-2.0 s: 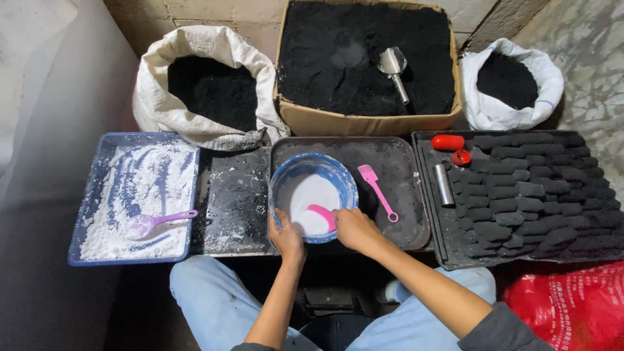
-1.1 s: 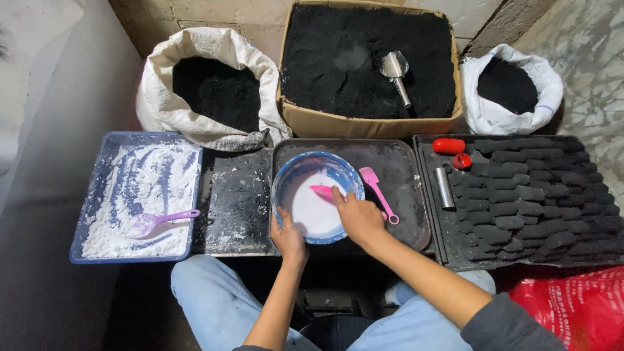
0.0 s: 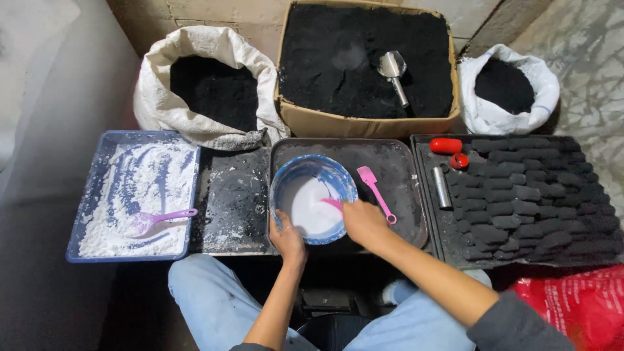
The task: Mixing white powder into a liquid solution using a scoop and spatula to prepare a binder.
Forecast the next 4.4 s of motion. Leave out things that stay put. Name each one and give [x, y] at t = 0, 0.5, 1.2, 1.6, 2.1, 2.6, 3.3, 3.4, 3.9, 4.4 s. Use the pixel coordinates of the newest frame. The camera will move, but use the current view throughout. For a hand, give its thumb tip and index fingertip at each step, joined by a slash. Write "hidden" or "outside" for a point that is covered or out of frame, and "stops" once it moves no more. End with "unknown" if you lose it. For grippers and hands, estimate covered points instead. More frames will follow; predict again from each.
bright pink scoop: [335, 204] [313, 196] [301, 203] [324, 210] [333, 191] [312, 207] [326, 204] [320, 212] [330, 170] [323, 217]
left hand: [276, 207]/[275, 207] [287, 210]/[289, 208] [274, 204]/[274, 203] [268, 199]/[270, 199] [274, 200]/[274, 199] [285, 205]/[286, 203] [280, 206]/[280, 204] [279, 210]/[280, 207] [282, 207]/[282, 205] [277, 204]/[275, 204]
right hand: [353, 215]/[347, 210] [324, 200]/[319, 201] [326, 207]/[309, 197] [348, 211]/[333, 204] [351, 204]/[345, 188] [316, 218]/[312, 217] [342, 216]/[335, 209] [334, 224]/[326, 217] [349, 188]/[342, 172] [342, 231]/[336, 221]

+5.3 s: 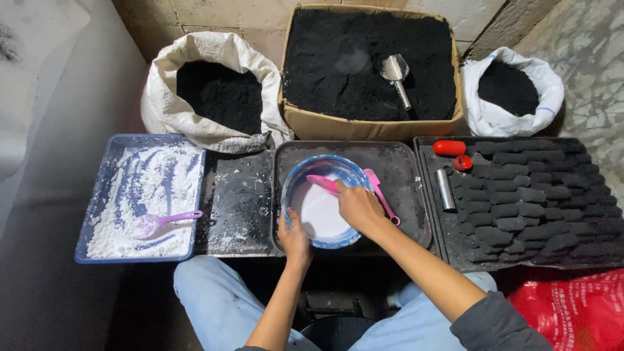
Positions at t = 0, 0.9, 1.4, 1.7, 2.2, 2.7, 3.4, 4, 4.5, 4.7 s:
round blue bowl: [328, 201] [319, 201] [322, 202] [325, 199] [317, 203] [323, 201] [318, 196] [323, 197] [313, 198] [321, 199]
bright pink scoop: [326, 183] [339, 186] [319, 222] [328, 185] [335, 213] [317, 223] [332, 205] [325, 173] [325, 217] [333, 178]
left hand: [289, 206]/[291, 205] [282, 201]/[281, 201] [284, 205]/[285, 204] [285, 203]/[286, 203] [282, 208]/[281, 207] [283, 204]/[284, 202] [280, 202]/[281, 200] [282, 201]/[284, 201] [274, 203]/[277, 203] [280, 205]/[282, 206]
right hand: [343, 197]/[335, 192] [359, 199]/[353, 188] [329, 233]/[328, 227] [337, 200]/[335, 193] [353, 228]/[351, 223] [333, 231]/[328, 232] [352, 219]/[345, 215] [346, 188]/[338, 175] [347, 224]/[342, 219] [356, 195]/[348, 179]

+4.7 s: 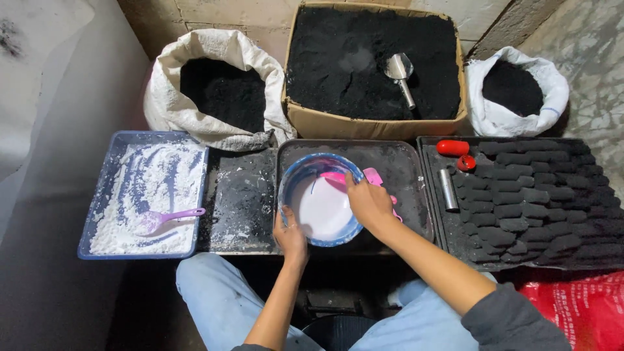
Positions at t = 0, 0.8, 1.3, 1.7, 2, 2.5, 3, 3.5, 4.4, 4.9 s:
round blue bowl: [324, 199] [318, 197] [291, 197] [242, 207] stops
bright pink scoop: [335, 178] [315, 212] [255, 214] stops
light purple scoop: [159, 220] [159, 220] [159, 220] [159, 220] [148, 220] [153, 217] [164, 163] [169, 152] [176, 196] [146, 236]
left hand: [283, 205]/[284, 205] [279, 206]/[280, 204] [246, 208]/[247, 205] [200, 221]/[202, 223] [209, 237]/[195, 229] [181, 235]/[166, 228] [109, 231]/[107, 228] [92, 232]/[95, 230] [109, 228]/[118, 216] [96, 236]/[110, 218]
right hand: [358, 195]/[350, 179] [323, 221]/[331, 208] [238, 208]/[242, 190] [197, 200]/[204, 193] [182, 211]/[183, 203] [161, 215]/[169, 213] [174, 167]/[178, 168] [168, 142]/[174, 140] [174, 182]/[181, 178] [156, 237]/[160, 235]

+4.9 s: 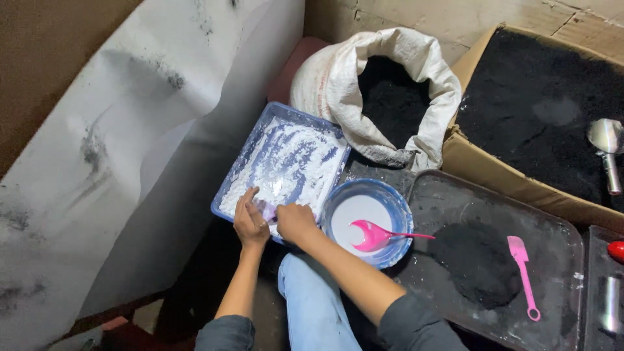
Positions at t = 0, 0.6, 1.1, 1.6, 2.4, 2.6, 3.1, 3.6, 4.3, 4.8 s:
light purple scoop: [266, 212] [261, 203] [271, 198] [298, 193] [373, 207] [372, 205] [369, 207] [373, 203] [280, 215] [283, 220]
left hand: [246, 205]/[257, 190] [233, 212]/[229, 194] [237, 207]/[231, 192] [253, 202]/[252, 190] [326, 206]/[332, 195] [320, 216]/[325, 204] [316, 224]/[318, 212] [316, 225]/[319, 213] [349, 256]/[323, 247] [346, 245]/[335, 246]
right hand: [282, 221]/[283, 218] [279, 210]/[279, 209] [287, 203]/[288, 204] [318, 203]/[315, 207] [396, 219]/[397, 219] [396, 217]/[396, 219] [394, 219]/[392, 221] [396, 219]/[395, 218] [324, 215]/[321, 217] [401, 240]/[405, 240]

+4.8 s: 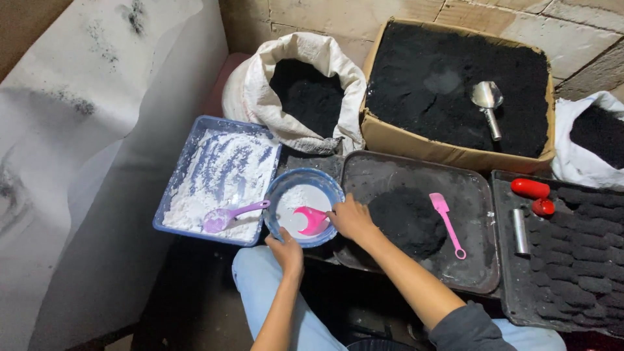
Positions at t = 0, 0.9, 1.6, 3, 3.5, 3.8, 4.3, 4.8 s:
round blue bowl: [304, 207] [322, 209] [391, 213] [410, 213] [415, 215] [413, 212] [410, 215] [404, 211]
bright pink scoop: [315, 218] [344, 216] [393, 231] [416, 221] [444, 207] [425, 199] [415, 205] [431, 214]
left hand: [282, 228]/[276, 232] [299, 232]/[286, 238] [361, 229]/[348, 226] [385, 220]/[368, 216] [394, 232]/[371, 223] [390, 224]/[369, 215] [385, 226]/[367, 213] [382, 225]/[361, 217]
right hand: [329, 213]/[335, 213] [370, 226]/[371, 220] [425, 244]/[417, 234] [449, 240]/[438, 229] [463, 230]/[455, 230] [448, 220]/[444, 227] [441, 221]/[430, 215] [463, 234]/[457, 230]

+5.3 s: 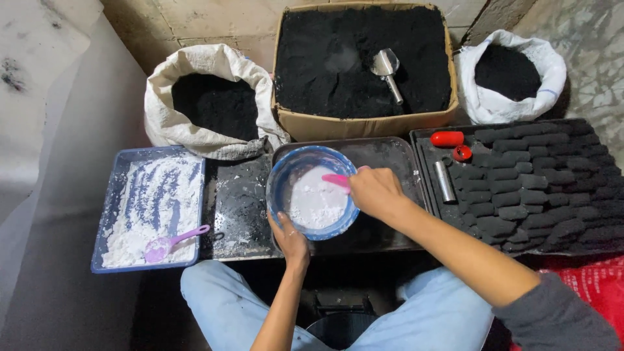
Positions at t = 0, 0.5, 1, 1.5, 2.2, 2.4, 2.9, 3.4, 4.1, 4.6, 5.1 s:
bright pink scoop: [338, 180] [330, 210] [311, 200] [331, 173] [316, 173] [315, 177] [310, 186] [298, 213] [311, 169] [310, 195] [315, 219]
left hand: [280, 213]/[270, 209] [283, 213]/[271, 211] [289, 217]/[280, 214] [288, 213]/[279, 209] [277, 215]/[271, 208] [276, 216]/[271, 205] [275, 216]/[269, 207] [264, 216]/[261, 207] [270, 214]/[264, 206] stops
right hand: [355, 188]/[360, 189] [344, 215]/[343, 211] [327, 203]/[325, 203] [350, 184]/[348, 184] [334, 183]/[326, 176] [330, 186]/[324, 179] [324, 190]/[319, 184] [327, 215]/[314, 209] [334, 179]/[332, 176] [335, 206]/[323, 198] [342, 226]/[326, 217]

